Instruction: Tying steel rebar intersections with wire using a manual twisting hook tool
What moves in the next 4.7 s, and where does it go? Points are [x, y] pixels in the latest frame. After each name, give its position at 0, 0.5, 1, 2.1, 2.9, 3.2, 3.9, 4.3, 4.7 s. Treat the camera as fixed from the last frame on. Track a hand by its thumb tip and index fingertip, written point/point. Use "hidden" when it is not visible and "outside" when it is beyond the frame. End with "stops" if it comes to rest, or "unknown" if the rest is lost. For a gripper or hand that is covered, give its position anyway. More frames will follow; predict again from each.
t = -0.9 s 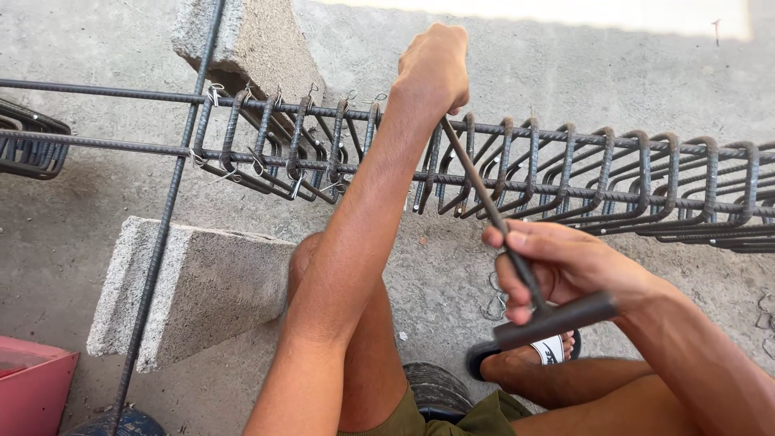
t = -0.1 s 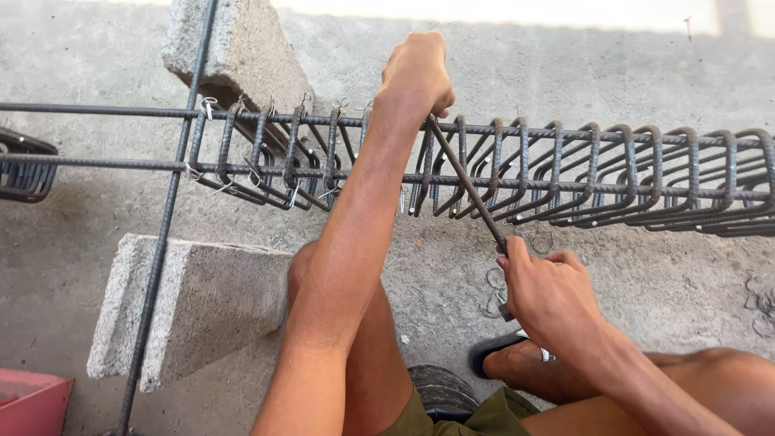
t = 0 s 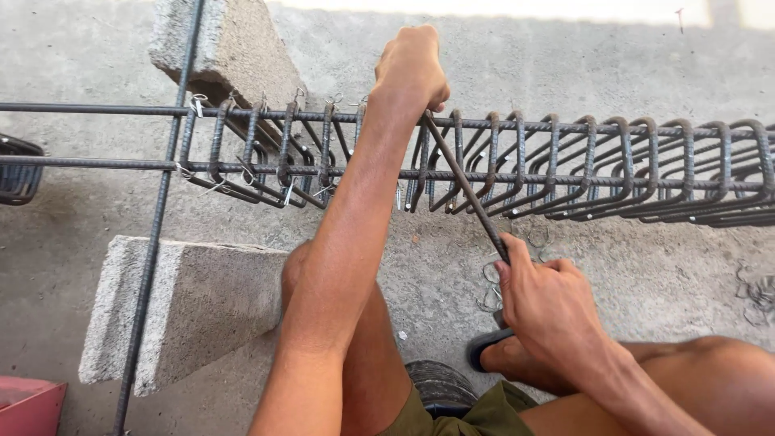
steel T-handle rebar twisting hook: [480, 211] [475, 209] [492, 223] [492, 231] [566, 178] [560, 184] [521, 177] [458, 163] [459, 159]
left hand: [446, 97]/[435, 82] [436, 91]/[426, 85] [439, 93]/[423, 96] [435, 99]/[420, 106] [442, 119]/[424, 106] [439, 113]/[429, 104] [447, 114]/[426, 90] [411, 112]/[416, 104] [421, 123]/[424, 119]
right hand: [496, 265]/[504, 241] [499, 276]/[497, 232] [521, 276]/[508, 239] [545, 256]/[500, 237] [640, 206]/[577, 181] [632, 211]/[569, 187] [559, 213]/[529, 184] [476, 204]/[464, 172] [478, 200]/[473, 167]

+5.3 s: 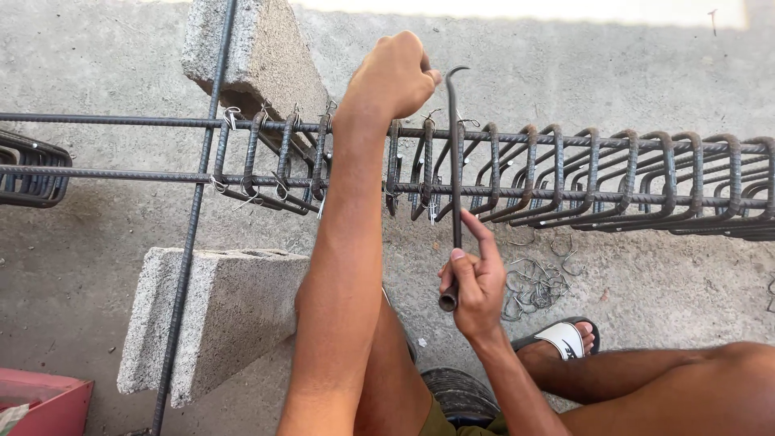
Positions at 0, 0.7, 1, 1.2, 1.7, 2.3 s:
steel T-handle rebar twisting hook: [455, 191] [441, 203] [448, 199] [442, 200] [471, 193] [510, 184]
right hand: [455, 252]/[466, 212] [445, 257]/[448, 222] [452, 252]/[451, 216] [447, 255]/[449, 220] [472, 248]/[472, 210] [507, 234]/[510, 199]

